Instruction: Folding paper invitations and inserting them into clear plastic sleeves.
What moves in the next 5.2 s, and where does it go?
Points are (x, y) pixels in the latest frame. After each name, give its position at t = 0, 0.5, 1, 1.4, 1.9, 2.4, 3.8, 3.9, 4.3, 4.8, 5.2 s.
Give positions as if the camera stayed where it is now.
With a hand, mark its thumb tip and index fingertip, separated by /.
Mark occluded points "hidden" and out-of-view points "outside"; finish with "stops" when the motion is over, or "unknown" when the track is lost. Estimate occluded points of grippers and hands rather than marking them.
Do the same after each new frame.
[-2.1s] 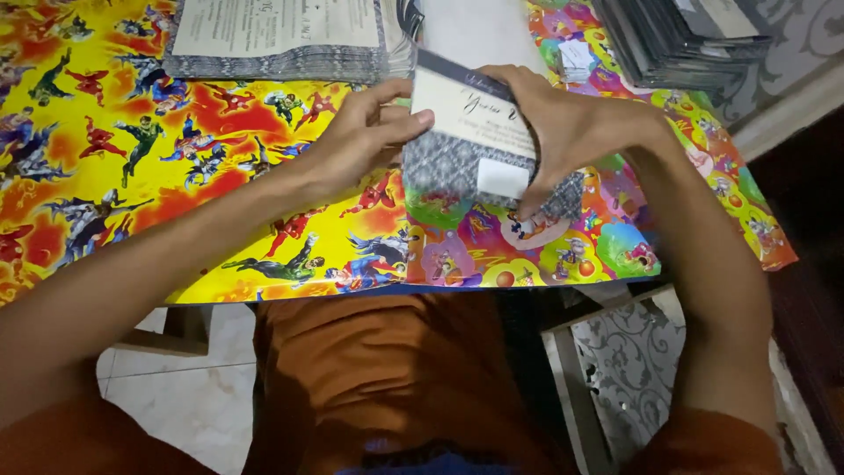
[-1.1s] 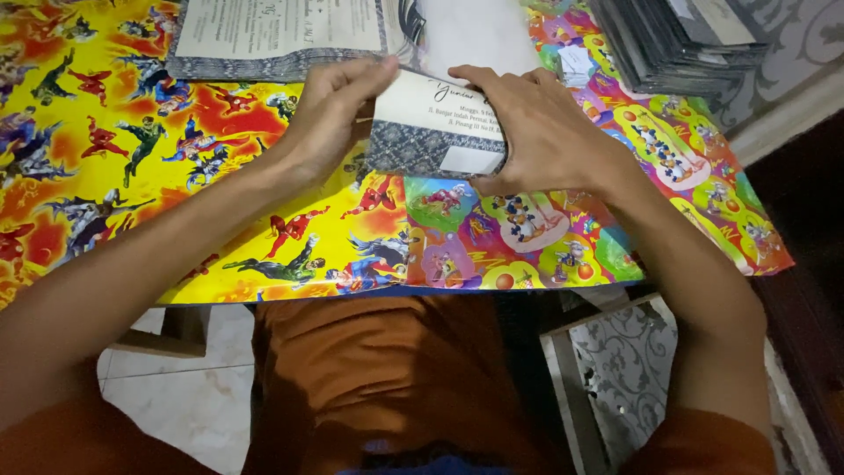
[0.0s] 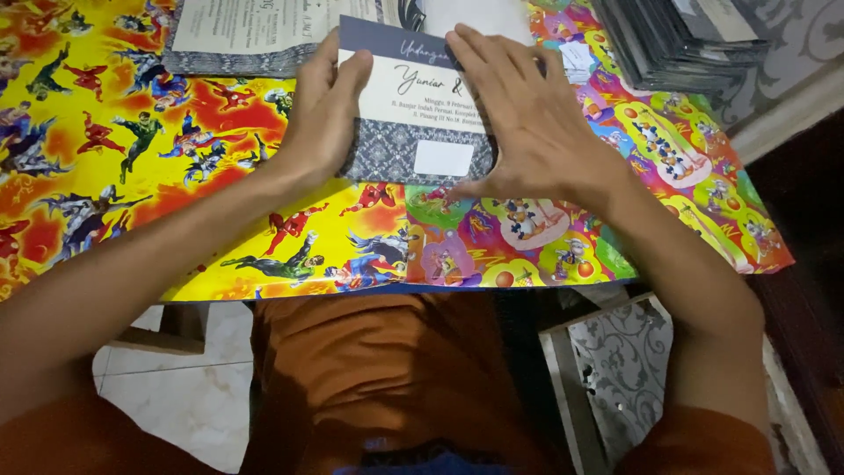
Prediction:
folded navy and cream invitation card: (442, 108) (455, 115) (530, 143) (549, 167) (536, 182) (535, 184) (511, 180) stops
left hand: (359, 55)/(357, 23) (354, 46)/(420, 57) (438, 160)/(416, 160) (439, 178)/(424, 149) (431, 163)/(417, 157) (424, 146)/(414, 154) (426, 157)/(419, 164) (424, 157)/(418, 162) (423, 155)/(417, 161) (421, 163)/(423, 158) (419, 158)/(413, 164)
right hand: (450, 202)/(453, 38) (445, 204)/(449, 48) (548, 215)/(495, 91) (577, 226)/(496, 134) (566, 249)/(467, 146) (560, 240)/(471, 146) (512, 238)/(465, 127) (516, 239)/(465, 140) (493, 235)/(462, 142) (465, 189)/(483, 134) (505, 120)/(484, 108)

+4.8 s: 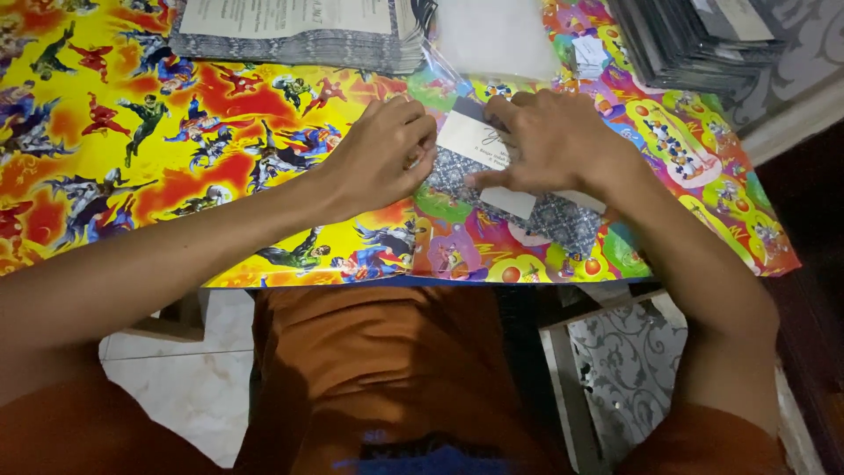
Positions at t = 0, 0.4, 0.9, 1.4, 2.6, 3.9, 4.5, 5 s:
folded navy and cream invitation card: (517, 178) (519, 176) (510, 171) (500, 166) (468, 148) (439, 134) (428, 127) (397, 105)
right hand: (471, 181)/(491, 126) (513, 112)/(493, 100) (507, 109)/(504, 107) (492, 106)/(495, 93) (504, 128)/(500, 119) (524, 205)/(503, 158) (503, 198)/(504, 144) (473, 172)/(491, 146)

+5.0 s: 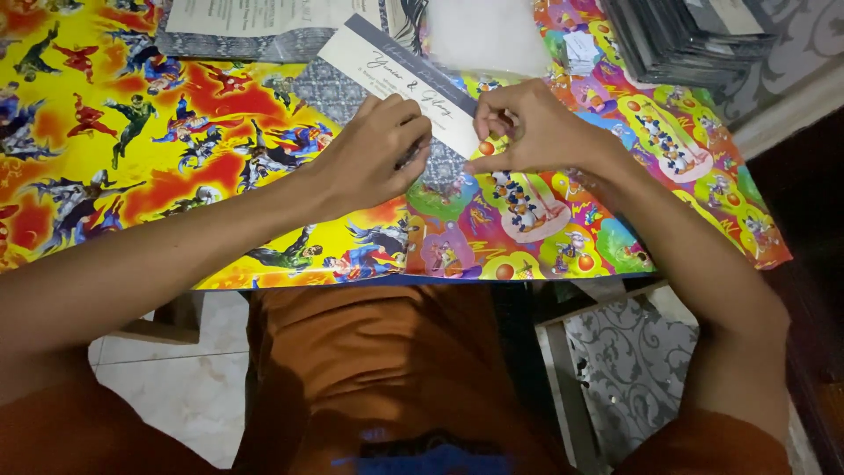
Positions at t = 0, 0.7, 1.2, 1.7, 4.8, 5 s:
folded navy and cream invitation card: (389, 104) (359, 78) (364, 85) (362, 81) (382, 116) (399, 128)
clear plastic sleeve: (367, 90) (363, 82) (368, 89) (367, 85) (387, 122) (403, 133)
left hand: (425, 149)/(424, 149) (428, 148)/(423, 144) (413, 114)/(403, 112) (270, 6)/(277, 9) (337, 45)/(325, 12) (426, 168)/(422, 164)
right hand: (466, 171)/(484, 145) (430, 141)/(478, 137) (460, 107)/(475, 79) (460, 89)/(460, 96) (481, 169)/(473, 129) (509, 190)/(491, 138)

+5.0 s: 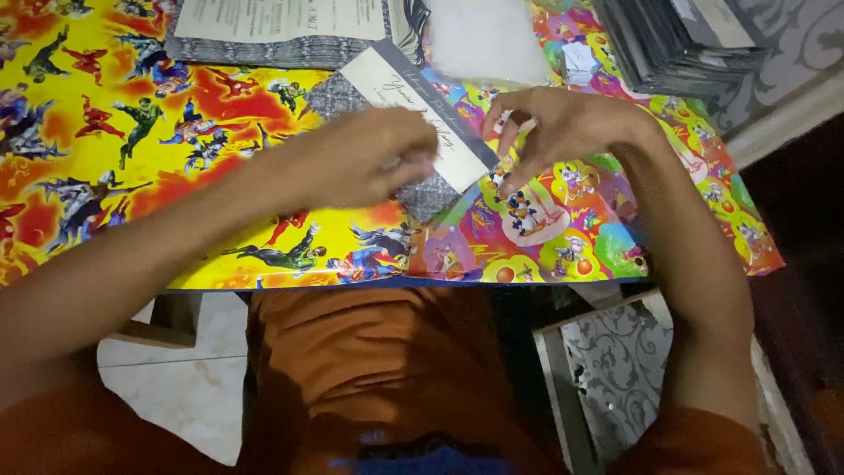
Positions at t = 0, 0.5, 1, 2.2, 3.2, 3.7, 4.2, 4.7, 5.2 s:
folded navy and cream invitation card: (402, 129) (396, 130) (394, 132) (393, 135) (391, 134) (385, 177) (384, 170) (373, 168) (370, 169)
clear plastic sleeve: (406, 135) (400, 135) (398, 137) (398, 140) (396, 138) (392, 178) (390, 171) (380, 168) (377, 169)
small white name label: hidden hidden hidden hidden hidden hidden hidden (576, 54) (586, 35)
left hand: (429, 168)/(425, 164) (446, 201)/(440, 182) (448, 211)/(446, 189) (427, 210)/(423, 218) (421, 166)/(423, 129) (428, 162)/(420, 120) (434, 195)/(453, 137) (431, 186)/(436, 127) (429, 183)/(433, 125)
right hand: (509, 192)/(491, 141) (498, 188)/(480, 172) (499, 194)/(488, 196) (486, 176)/(478, 179) (518, 143)/(488, 140) (566, 67)/(553, 73) (601, 35)/(604, 34) (586, 57)/(594, 56) (596, 32)/(599, 38)

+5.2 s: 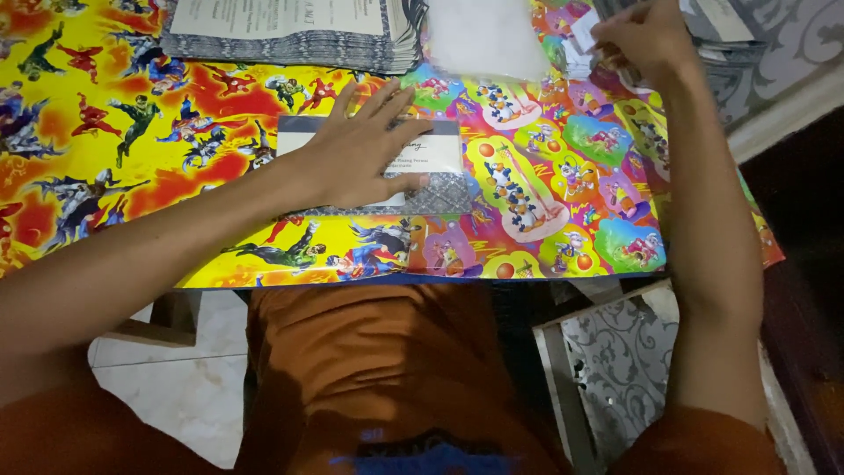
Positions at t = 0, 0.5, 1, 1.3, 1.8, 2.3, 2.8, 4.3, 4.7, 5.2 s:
small white name label: (585, 30) (519, 47) (471, 117) (466, 117) (465, 128) (458, 115) (464, 132) (468, 166) (444, 189) (439, 190)
left hand: (430, 180)/(433, 122) (434, 201)/(466, 172) (425, 217)/(475, 200) (447, 236)/(478, 197) (450, 228)/(460, 179) (451, 227)/(469, 188) (447, 212)/(457, 190) (439, 205)/(467, 175) (410, 157)/(427, 113) (387, 231)/(429, 119)
right hand: (596, 28)/(599, 34) (531, 31)/(517, 23) (461, 123)/(464, 121) (460, 133)/(465, 114) (463, 149)/(472, 134) (456, 139)/(468, 132) (461, 156)/(470, 152) (464, 190)/(463, 171) (464, 197)/(456, 181) (456, 202)/(457, 186)

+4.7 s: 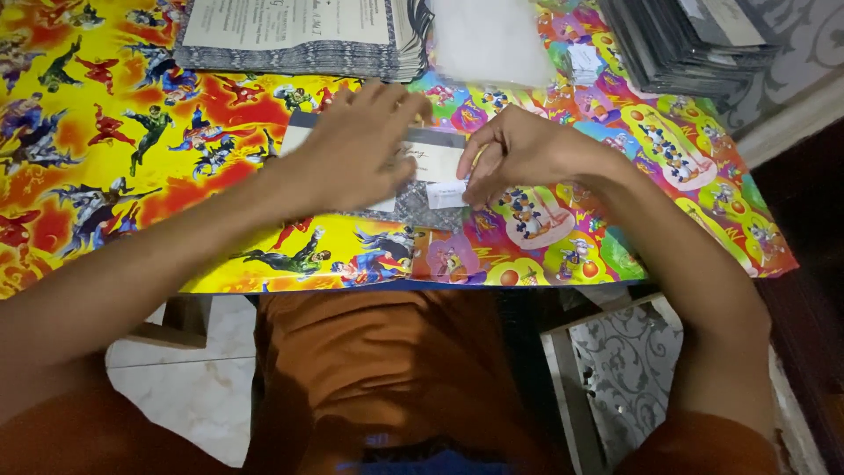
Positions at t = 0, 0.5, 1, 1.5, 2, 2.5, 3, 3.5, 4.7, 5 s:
folded navy and cream invitation card: (372, 169) (370, 171) (363, 167) (363, 167) (361, 165) (361, 166) (361, 166) (355, 164) (370, 191) (368, 186)
clear plastic sleeve: (378, 170) (376, 172) (369, 169) (369, 169) (367, 166) (368, 168) (367, 167) (362, 165) (377, 188) (376, 183)
small white name label: (447, 195) (443, 196) (433, 192) (413, 198) (403, 198) (402, 198) (396, 196) (395, 193) (421, 192) (421, 192)
left hand: (413, 164)/(430, 120) (390, 237)/(432, 126) (377, 229)/(425, 115) (343, 217)/(406, 109) (343, 217)/(405, 109) (346, 219)/(406, 108) (345, 218)/(405, 108) (346, 218)/(404, 108) (385, 137)/(376, 113) (390, 153)/(374, 114)
right hand: (467, 204)/(459, 187) (459, 208)/(460, 193) (449, 199)/(450, 192) (470, 209)/(427, 196) (483, 231)/(415, 196) (495, 236)/(421, 207) (491, 239)/(414, 202) (488, 236)/(415, 191) (459, 140)/(482, 117) (465, 147)/(472, 117)

